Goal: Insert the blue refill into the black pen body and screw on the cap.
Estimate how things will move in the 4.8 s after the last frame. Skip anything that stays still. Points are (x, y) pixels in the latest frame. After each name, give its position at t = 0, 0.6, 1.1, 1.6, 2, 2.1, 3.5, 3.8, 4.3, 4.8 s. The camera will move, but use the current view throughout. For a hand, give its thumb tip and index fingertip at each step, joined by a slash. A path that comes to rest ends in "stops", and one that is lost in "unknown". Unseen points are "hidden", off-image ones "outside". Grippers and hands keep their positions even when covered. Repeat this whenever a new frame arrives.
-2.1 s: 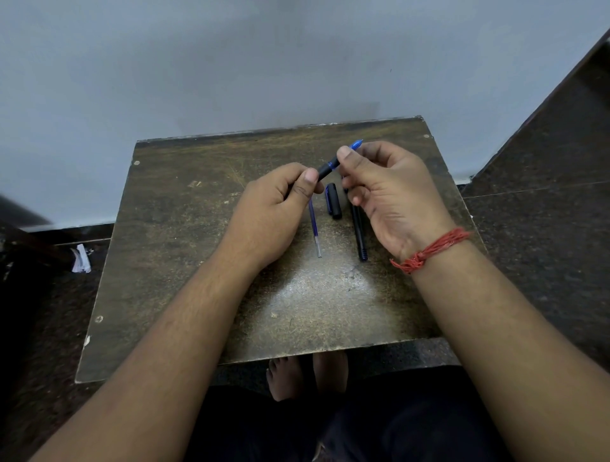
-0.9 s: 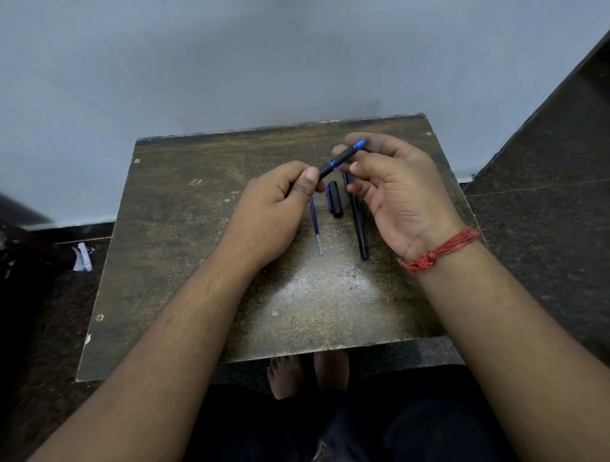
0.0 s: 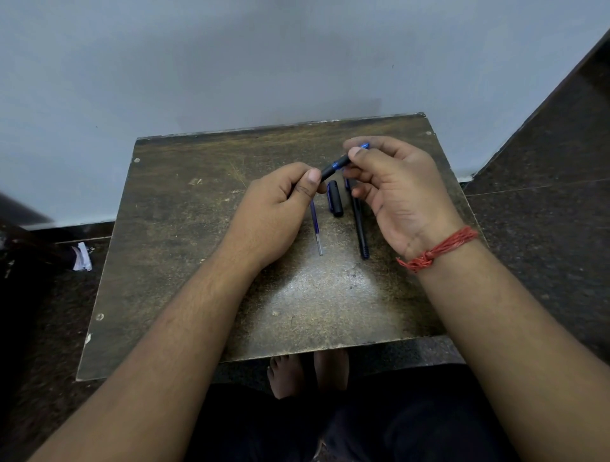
black pen barrel: (318, 178) (318, 175) (312, 169) (301, 161) (299, 158) (299, 157) (311, 172) (308, 169) (280, 154) (266, 147)
black and blue pen grip tip: (351, 156) (365, 141) (410, 129) (347, 180) (331, 222) (331, 223) (342, 237) stops
blue refill: hidden (337, 162) (334, 148) (320, 135) (317, 134) (317, 134) (393, 170) (378, 191) (372, 185) (365, 178)
blue refill: (315, 219) (315, 219) (315, 219) (315, 219) (315, 219) (315, 219) (315, 219) (315, 219) (315, 219) (301, 198)
left hand: (314, 168)/(326, 189) (309, 171)/(323, 182) (302, 166)/(317, 179) (292, 158)/(306, 172) (288, 156)/(302, 173) (288, 156)/(302, 172) (302, 169)/(313, 180) (297, 165)/(311, 179) (270, 150)/(287, 165) (254, 143)/(275, 160)
right hand: (351, 155)/(348, 148) (369, 141)/(369, 129) (415, 117)/(412, 112) (343, 181)/(350, 171) (326, 220)/(335, 208) (322, 214)/(336, 205) (393, 137)/(387, 129) (370, 166)/(379, 160) (351, 160)/(356, 167) (307, 198)/(316, 202)

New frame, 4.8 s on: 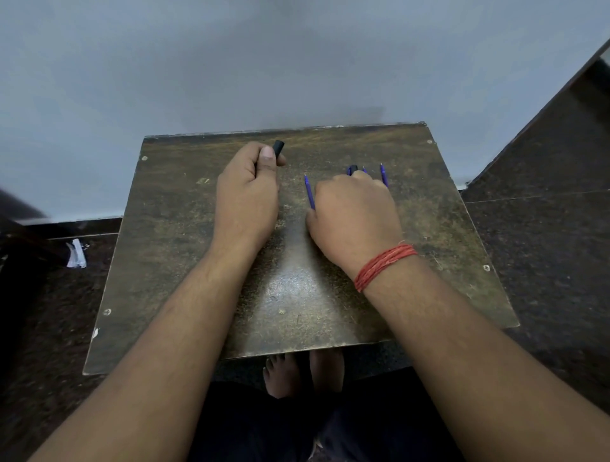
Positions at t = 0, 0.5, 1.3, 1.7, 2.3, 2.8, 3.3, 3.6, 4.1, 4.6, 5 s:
black pen barrel: (276, 150) (274, 149) (255, 142) (296, 158) (313, 172) (315, 172) (301, 164) (301, 163) (307, 168) (322, 178) (321, 177)
black and blue pen grip tip: (356, 237) (356, 237) (356, 237) (356, 237) (356, 237) (356, 237) (356, 237) (345, 223) (367, 158) (395, 131) (371, 141)
blue refill: (312, 200) (293, 195) (305, 171) (362, 154) (363, 143) (337, 158) (321, 144) (320, 143) (329, 148) (347, 161) (340, 165)
left hand: (265, 146)/(285, 163) (261, 147)/(282, 162) (241, 140)/(265, 154) (288, 159)/(294, 174) (304, 167)/(313, 181) (304, 166)/(315, 185) (287, 159)/(300, 178) (286, 159)/(299, 178) (294, 163)/(306, 182) (309, 172)/(318, 191) (309, 170)/(318, 191)
right hand: (313, 201)/(322, 205) (307, 208)/(312, 204) (313, 179)/(311, 173) (358, 154)/(360, 149) (356, 145)/(356, 140) (349, 142)/(350, 143) (340, 197)/(363, 206) (333, 218)/(361, 220) (361, 149)/(376, 159) (396, 129)/(409, 129) (374, 138)/(386, 133)

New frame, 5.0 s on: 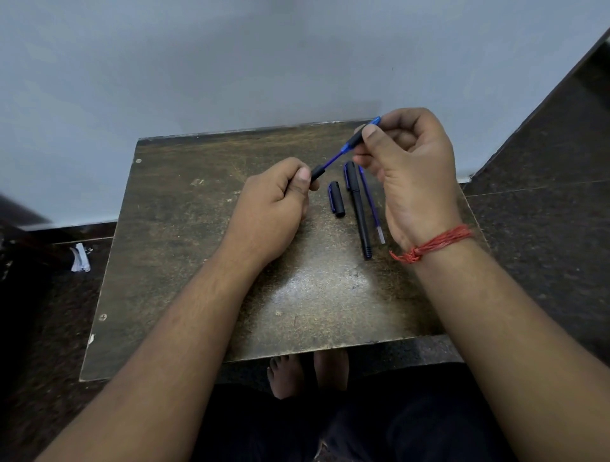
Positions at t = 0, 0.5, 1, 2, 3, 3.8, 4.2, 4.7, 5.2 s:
black pen barrel: (315, 174) (311, 174) (320, 174) (318, 172) (318, 172) (322, 174) (318, 171) (313, 179) (284, 152)
black and blue pen grip tip: (360, 135) (332, 153) (349, 155) (343, 150) (344, 149) (348, 154) (344, 149) (353, 155) (308, 129)
left hand: (302, 168)/(313, 189) (300, 168)/(311, 188) (311, 165)/(320, 187) (307, 163)/(319, 186) (307, 163)/(319, 187) (311, 166)/(321, 189) (307, 163)/(317, 186) (322, 171)/(321, 187) (278, 152)/(282, 168)
right hand: (369, 132)/(380, 127) (337, 152)/(336, 139) (335, 135)/(349, 163) (339, 146)/(334, 141) (346, 150)/(342, 138) (341, 146)/(356, 154) (345, 152)/(338, 138) (349, 153)/(355, 151) (337, 158)/(343, 153)

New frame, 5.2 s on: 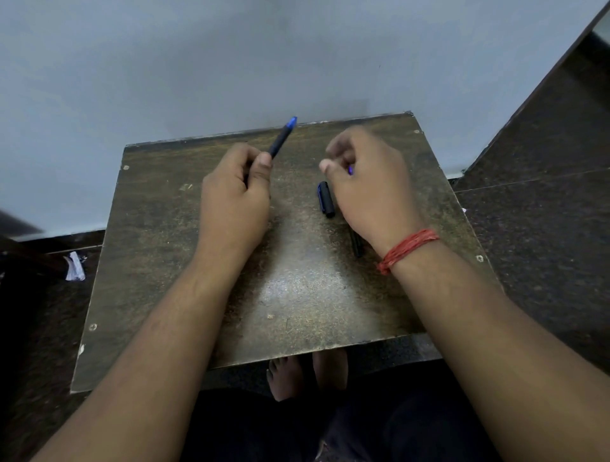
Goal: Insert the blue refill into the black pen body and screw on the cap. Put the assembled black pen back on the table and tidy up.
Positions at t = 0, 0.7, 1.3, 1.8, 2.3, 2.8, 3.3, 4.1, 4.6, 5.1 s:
black pen barrel: (271, 154) (269, 155) (303, 174) (299, 176) (306, 168) (347, 182) (326, 233) (272, 208) (270, 206) (266, 205)
black and blue pen grip tip: (286, 131) (281, 131) (324, 157) hidden hidden hidden hidden hidden hidden hidden
black pen cap with blue clip: (326, 199) (321, 165) (362, 131) (324, 154) (323, 142) (348, 125) (315, 182) (260, 185) (260, 187) (264, 187)
capped black pen: (356, 242) (356, 242) (356, 242) (356, 242) (356, 242) (356, 242) (323, 221) (273, 188) (271, 185) (271, 180)
left hand: (264, 154)/(269, 170) (260, 154)/(267, 174) (294, 172)/(293, 189) (290, 176)/(289, 192) (298, 169)/(296, 186) (276, 155)/(266, 139) (267, 171)/(239, 128) (236, 166)/(204, 129) (238, 165)/(209, 131) (236, 163)/(209, 131)
right hand: (324, 158)/(330, 153) (312, 167)/(316, 169) (361, 129)/(357, 131) (318, 155)/(333, 145) (315, 153)/(328, 134) (347, 146)/(343, 143) (313, 187)/(324, 174) (277, 209)/(279, 190) (275, 215)/(285, 189) (273, 215)/(274, 191)

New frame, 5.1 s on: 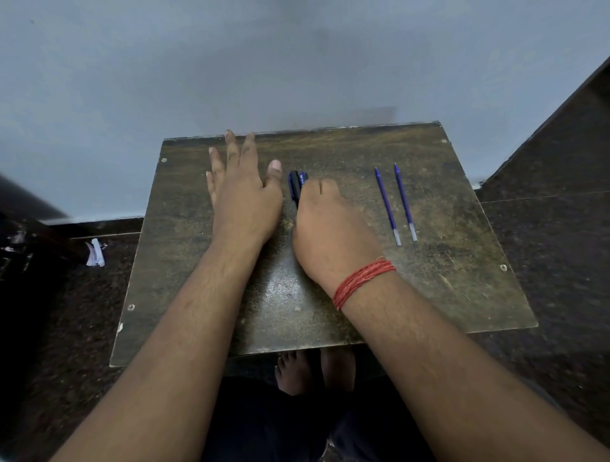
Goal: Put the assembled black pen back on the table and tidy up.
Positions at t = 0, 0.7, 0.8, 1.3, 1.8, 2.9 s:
black pen barrel: (297, 203) (303, 227) stops
blue refill: (388, 206) (370, 183) (354, 181) (331, 184) (330, 190) (343, 241)
blue refill: (405, 202) (374, 180) (358, 177) (334, 178) (333, 187) (350, 239)
capped black pen: (304, 179) (312, 220) stops
left hand: (272, 162)/(247, 130) (281, 163)/(257, 129) (282, 164)/(258, 130) (284, 165)/(262, 132) (284, 166)/(263, 131) (294, 267)/(245, 191)
right hand: (304, 213)/(306, 190) (382, 202)/(381, 186) (370, 207)/(359, 190) (345, 207)/(334, 192) (339, 200)/(333, 191) (352, 257)/(389, 182)

